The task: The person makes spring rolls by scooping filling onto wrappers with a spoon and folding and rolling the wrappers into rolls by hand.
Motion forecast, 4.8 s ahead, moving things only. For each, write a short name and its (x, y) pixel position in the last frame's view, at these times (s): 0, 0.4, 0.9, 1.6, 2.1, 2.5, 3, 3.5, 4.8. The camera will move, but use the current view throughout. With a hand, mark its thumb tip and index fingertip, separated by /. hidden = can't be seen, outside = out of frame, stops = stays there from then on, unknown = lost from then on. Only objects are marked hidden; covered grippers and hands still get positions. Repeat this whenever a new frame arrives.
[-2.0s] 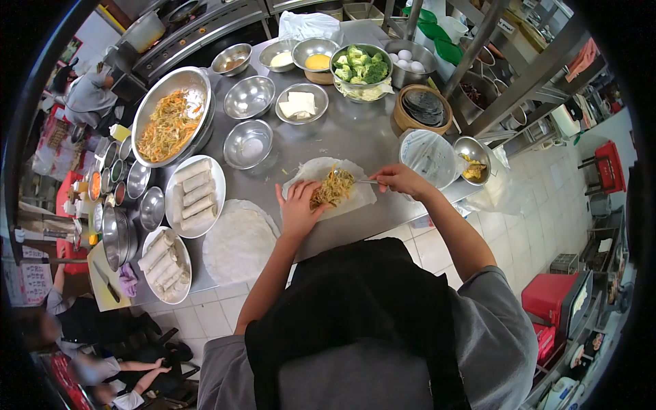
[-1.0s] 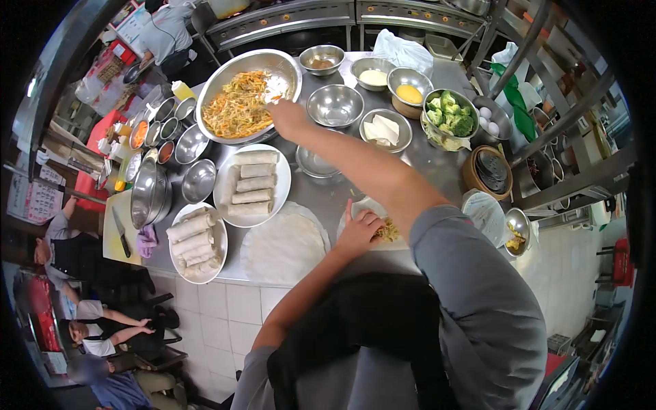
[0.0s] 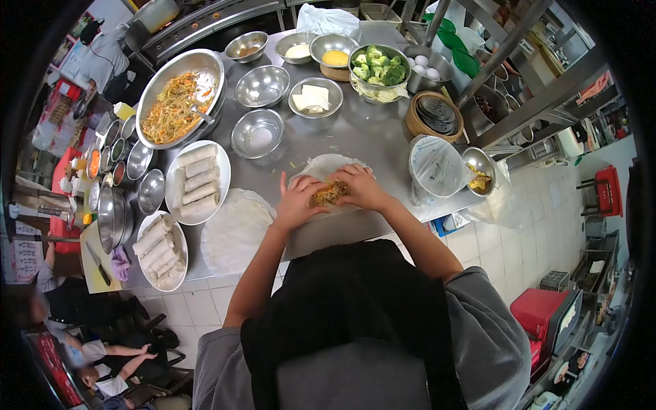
left hand: (329, 207)/(325, 190) (322, 199)/(320, 192) (326, 199)/(322, 189) (332, 208)/(328, 187) (323, 210)/(323, 191) (330, 203)/(327, 191) (329, 197)/(326, 194) (322, 205)/(317, 193) (314, 215)/(313, 193)
right hand: (338, 200)/(332, 183) (340, 201)/(336, 188) (346, 195)/(344, 184) (342, 204)/(339, 186) (336, 207)/(330, 189) (342, 203)/(336, 190) (351, 198)/(346, 188) (354, 197)/(351, 189) (351, 205)/(345, 186)

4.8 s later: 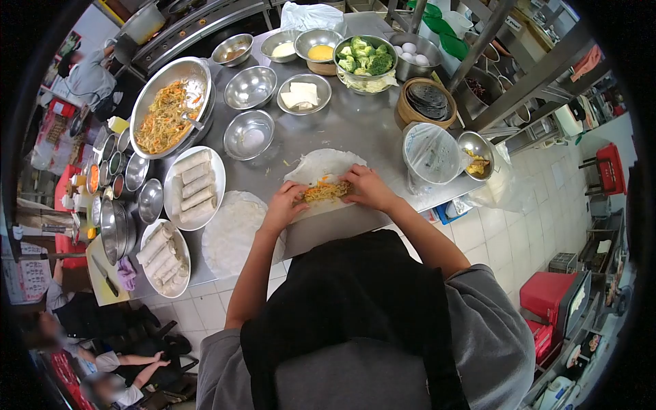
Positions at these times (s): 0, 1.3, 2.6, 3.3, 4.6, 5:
left hand: (310, 212)/(308, 190) (318, 205)/(321, 184) (304, 207)/(305, 189) (317, 205)/(313, 187) (295, 198)/(294, 193) (297, 199)/(296, 187)
right hand: (346, 199)/(339, 180) (341, 198)/(337, 181) (352, 192)/(345, 181) (342, 198)/(338, 181) (349, 186)/(351, 182) (349, 183)/(352, 181)

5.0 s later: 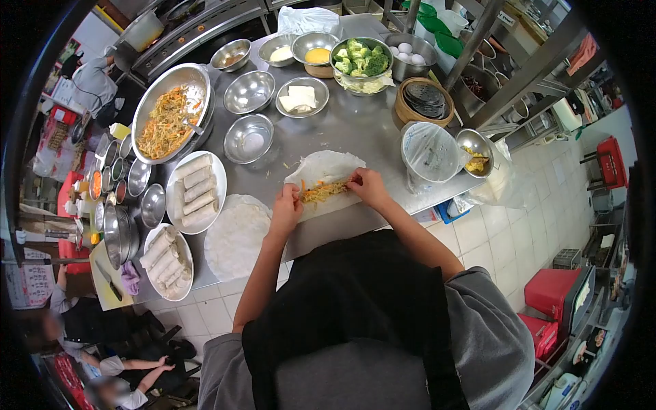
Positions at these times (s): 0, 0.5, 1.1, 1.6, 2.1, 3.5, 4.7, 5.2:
left hand: (297, 201)/(296, 189) (300, 184)/(296, 177) (293, 192)/(305, 181) (296, 210)/(284, 209) (315, 201)/(307, 194) (319, 204)/(316, 182) (322, 204)/(322, 183) (328, 204)/(326, 195)
right hand: (348, 184)/(352, 181) (351, 178)/(352, 176) (349, 184)/(352, 182) (313, 206)/(308, 192) (318, 201)/(315, 193) (330, 213)/(329, 210) (332, 195)/(333, 179) (340, 195)/(332, 188)

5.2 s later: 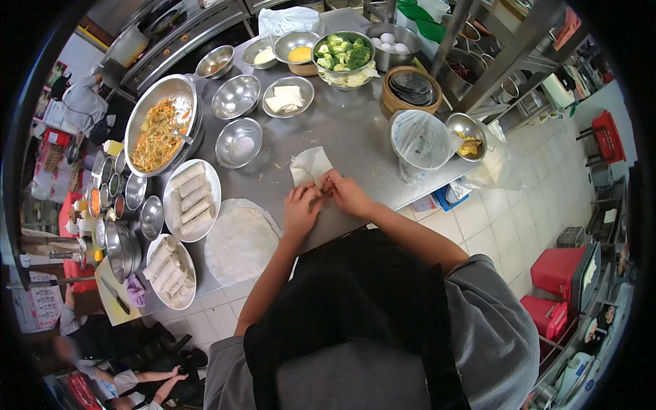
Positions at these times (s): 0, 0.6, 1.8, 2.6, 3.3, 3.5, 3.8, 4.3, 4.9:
left hand: (322, 201)/(319, 191) (330, 208)/(323, 197) (317, 204)/(311, 189) (308, 184)/(309, 178) (305, 187)/(317, 181) (305, 183)/(316, 180) (301, 177)/(308, 174) (322, 200)/(320, 183) (319, 191)/(317, 178)
right hand: (333, 190)/(324, 184) (343, 205)/(338, 197) (333, 184)/(334, 180) (331, 178)/(330, 174) (330, 186)/(325, 180) (331, 197)/(323, 183) (325, 196)/(319, 181) (327, 192)/(322, 182) (332, 194)/(323, 176)

